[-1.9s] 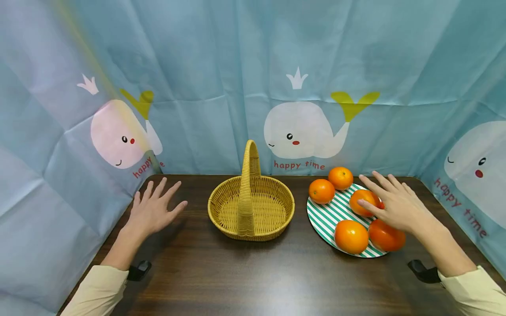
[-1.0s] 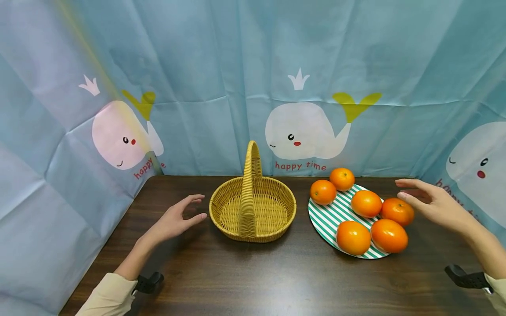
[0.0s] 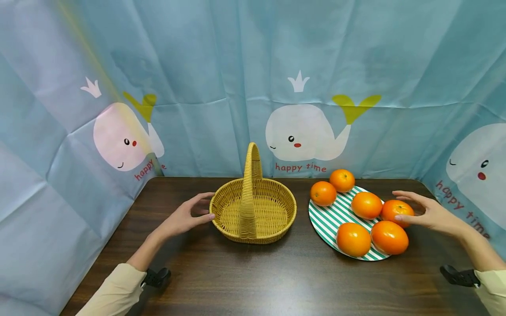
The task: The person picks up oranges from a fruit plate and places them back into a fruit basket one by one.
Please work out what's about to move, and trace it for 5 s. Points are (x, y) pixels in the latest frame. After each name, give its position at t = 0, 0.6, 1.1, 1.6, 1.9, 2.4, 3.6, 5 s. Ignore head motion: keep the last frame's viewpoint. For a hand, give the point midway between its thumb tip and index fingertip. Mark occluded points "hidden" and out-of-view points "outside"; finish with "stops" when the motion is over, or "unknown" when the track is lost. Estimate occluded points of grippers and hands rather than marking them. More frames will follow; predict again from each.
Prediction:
orange: (398, 212) (402, 209) (403, 202) (391, 194) (380, 191) (358, 187) (294, 195) (232, 211)
right hand: (394, 206) (398, 205) (401, 199) (390, 191) (380, 186) (356, 183) (291, 193) (302, 194)

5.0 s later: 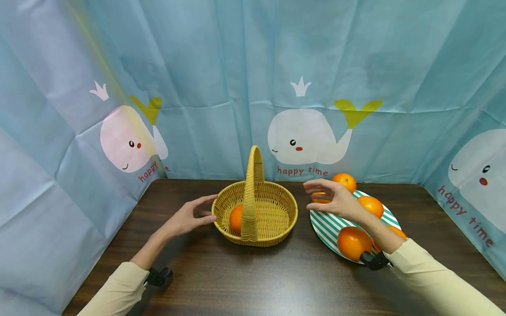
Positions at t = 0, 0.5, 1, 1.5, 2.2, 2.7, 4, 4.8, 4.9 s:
orange: (392, 239) (392, 239) (392, 239) (392, 239) (392, 239) (391, 242) (388, 214) (357, 203) (353, 202)
right hand: (303, 197) (333, 193) (366, 196) (392, 209) (394, 231) (390, 239) (388, 211) (358, 200) (354, 200)

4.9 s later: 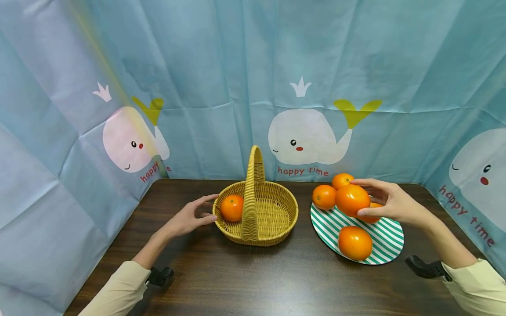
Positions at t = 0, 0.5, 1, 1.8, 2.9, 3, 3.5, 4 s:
orange: (353, 201) (332, 199) (311, 199) (288, 201) (262, 201) stops
right hand: (354, 199) (331, 198) (308, 198) (285, 200) (295, 204) (300, 203) (327, 204) (344, 215)

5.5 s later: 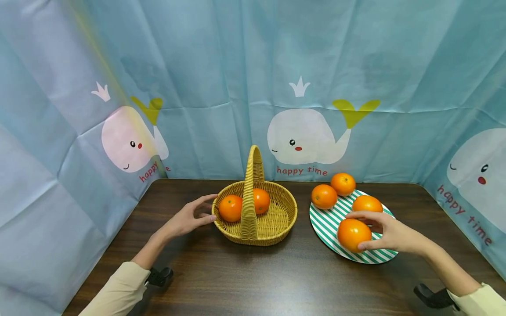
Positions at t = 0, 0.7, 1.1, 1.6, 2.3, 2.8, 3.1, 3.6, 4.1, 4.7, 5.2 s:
orange: (354, 235) (340, 207) (325, 202) (312, 200) (298, 202) (289, 204) (284, 206) (249, 224) stops
right hand: (351, 233) (337, 206) (324, 200) (309, 199) (294, 201) (285, 203) (280, 205) (279, 208) (303, 205) (331, 202) (360, 196)

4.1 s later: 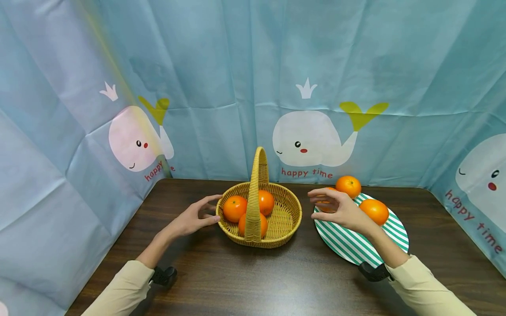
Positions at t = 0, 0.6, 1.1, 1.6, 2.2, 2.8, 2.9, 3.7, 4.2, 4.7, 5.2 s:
orange: (373, 212) (373, 212) (373, 212) (373, 212) (373, 212) (374, 212) (374, 210) (362, 199) (347, 192) (327, 192) (307, 197)
right hand: (308, 207) (337, 205) (366, 199) (378, 201) (370, 210) (371, 210) (372, 209) (362, 197) (346, 192) (326, 191) (304, 196)

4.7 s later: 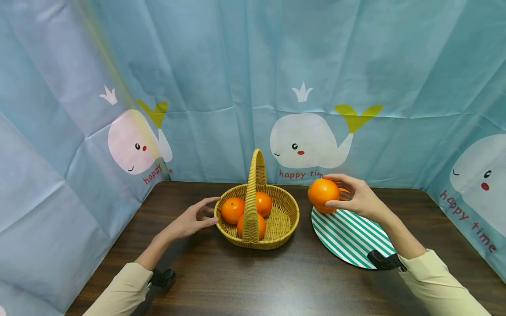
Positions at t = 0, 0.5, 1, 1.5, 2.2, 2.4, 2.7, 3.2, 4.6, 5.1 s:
orange: (323, 193) (304, 198) (287, 207) (283, 213) (280, 219) stops
orange: (326, 205) (326, 205) (326, 205) (326, 205) (326, 205) (326, 205) (326, 205) (326, 205) (326, 199) (328, 194)
right hand: (323, 192) (301, 197) (284, 207) (278, 214) (307, 206) (323, 201) (335, 200) (326, 201) (322, 198) (326, 193)

